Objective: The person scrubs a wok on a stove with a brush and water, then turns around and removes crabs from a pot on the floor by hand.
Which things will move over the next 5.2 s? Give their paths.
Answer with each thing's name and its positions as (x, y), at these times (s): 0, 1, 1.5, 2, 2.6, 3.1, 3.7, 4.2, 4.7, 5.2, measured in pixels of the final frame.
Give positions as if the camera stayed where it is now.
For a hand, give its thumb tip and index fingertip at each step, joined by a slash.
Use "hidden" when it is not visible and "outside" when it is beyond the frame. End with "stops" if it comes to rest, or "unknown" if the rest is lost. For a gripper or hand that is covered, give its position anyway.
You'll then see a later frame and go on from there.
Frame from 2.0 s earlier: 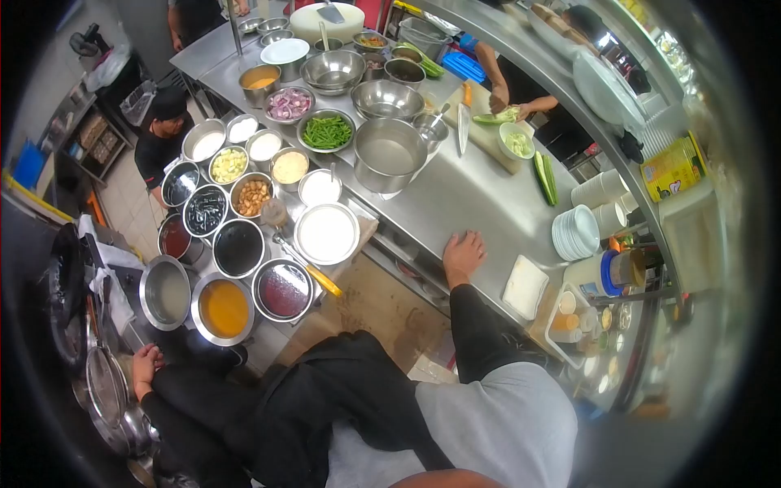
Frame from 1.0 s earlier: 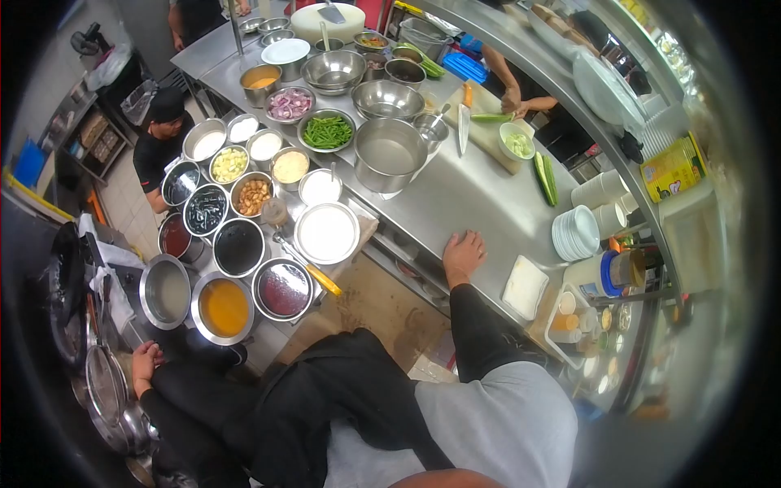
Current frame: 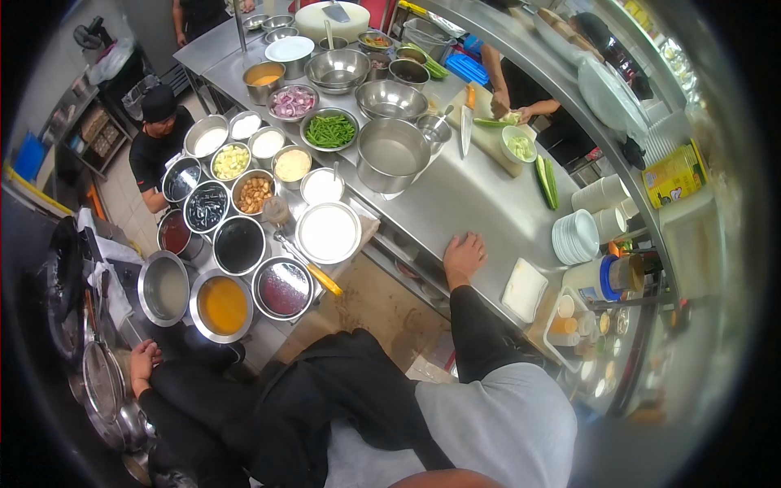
left hand: (153, 343)/(152, 339) (155, 346)/(154, 341) (174, 358)/(172, 360) (173, 361)/(166, 358) (172, 354)/(171, 356) (166, 356)/(172, 353) stops

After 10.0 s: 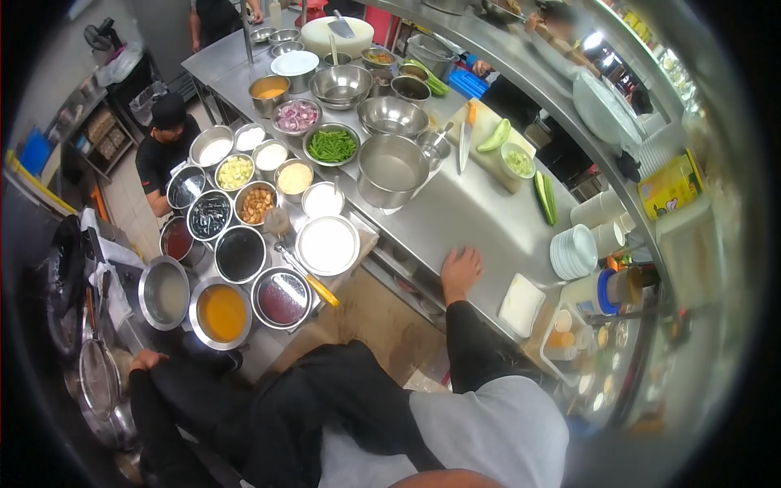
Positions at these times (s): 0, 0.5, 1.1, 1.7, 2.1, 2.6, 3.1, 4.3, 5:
left hand: (163, 359)/(168, 356) (168, 358)/(167, 359) (171, 359)/(165, 356) (171, 367)/(154, 361) (161, 360)/(151, 358) (164, 351)/(165, 355) (203, 336)/(203, 318) (186, 361)/(193, 361) (207, 354)/(214, 354)

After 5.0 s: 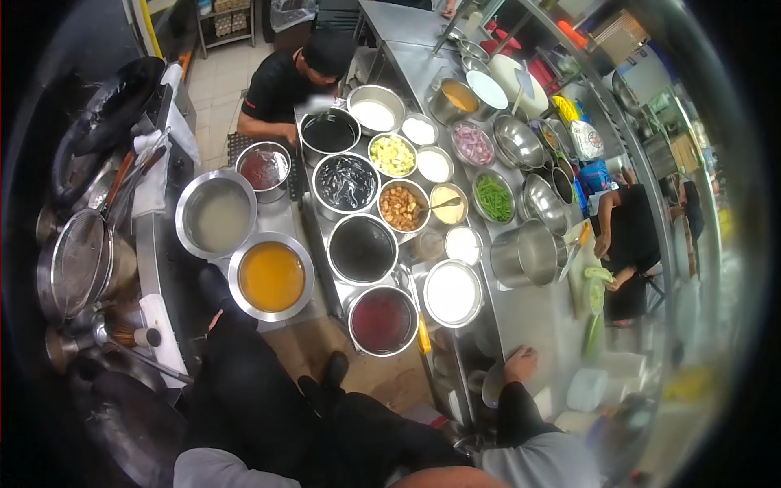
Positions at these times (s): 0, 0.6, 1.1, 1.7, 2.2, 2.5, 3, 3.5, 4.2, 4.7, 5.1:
left hand: (226, 305)/(232, 308) (226, 306)/(232, 310) (226, 305)/(231, 310) (224, 308)/(225, 312) (214, 312)/(209, 317) (205, 306)/(184, 299) (204, 296)/(195, 296) (205, 296)/(195, 295) (201, 268)/(199, 261) (203, 271)/(201, 266) (204, 277)/(204, 272)

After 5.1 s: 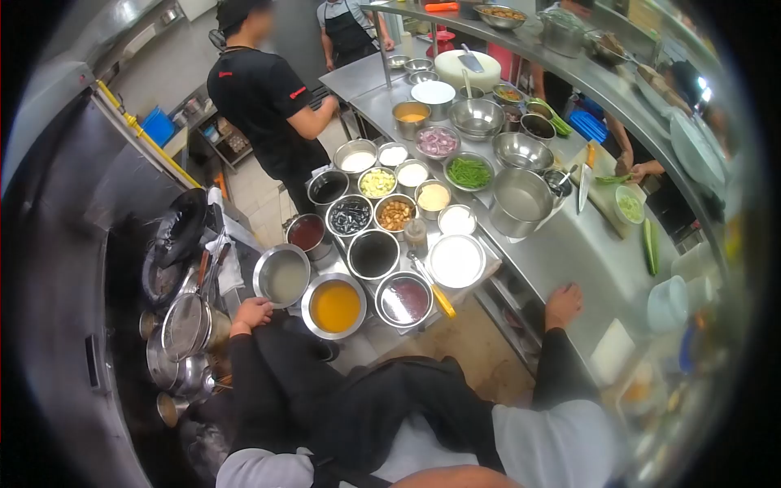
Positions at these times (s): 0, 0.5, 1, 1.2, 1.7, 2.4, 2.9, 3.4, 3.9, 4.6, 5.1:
left hand: (271, 304)/(272, 303) (269, 307)/(271, 309) (266, 307)/(267, 311) (262, 307)/(262, 311) (259, 305)/(255, 305) (259, 308)/(262, 312) stops

